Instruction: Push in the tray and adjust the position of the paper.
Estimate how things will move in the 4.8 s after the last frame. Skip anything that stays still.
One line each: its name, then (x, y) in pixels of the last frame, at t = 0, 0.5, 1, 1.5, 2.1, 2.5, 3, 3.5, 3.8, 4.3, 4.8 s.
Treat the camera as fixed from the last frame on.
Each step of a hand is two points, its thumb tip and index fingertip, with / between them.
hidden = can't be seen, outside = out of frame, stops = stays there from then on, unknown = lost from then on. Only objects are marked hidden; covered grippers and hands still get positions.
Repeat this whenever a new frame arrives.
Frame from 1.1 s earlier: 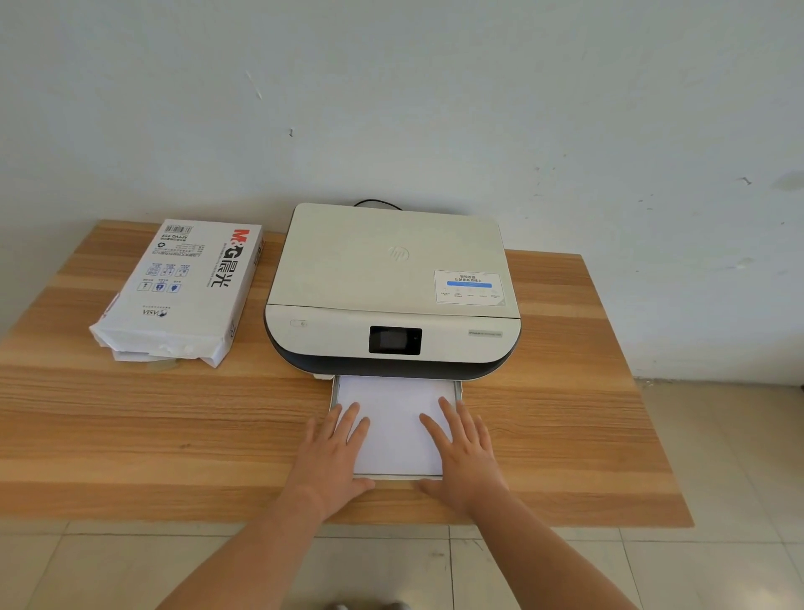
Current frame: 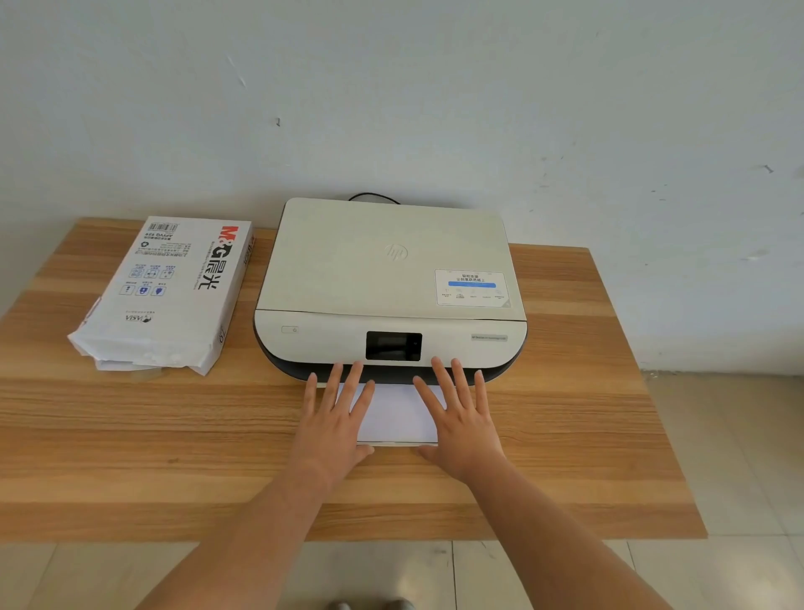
printer paper tray with white paper: (397, 416) (398, 404) (396, 397) (395, 396) (395, 393) (396, 389) stops
left hand: (377, 441)/(370, 373) (374, 419)/(369, 349) (377, 406)/(358, 331) (374, 410)/(358, 333) (360, 404)/(358, 334) (358, 401)/(357, 336) (352, 396)/(357, 335) (357, 388)/(355, 332) (361, 388)/(358, 332) (383, 392)/(360, 332) (386, 391)/(374, 327)
right hand: (414, 447)/(421, 374) (416, 424)/(425, 351) (416, 413)/(433, 337) (414, 410)/(432, 335) (417, 406)/(433, 336) (417, 400)/(433, 335) (420, 397)/(432, 338) (420, 394)/(433, 337) (418, 391)/(431, 335) (408, 399)/(431, 334) (403, 406)/(424, 327)

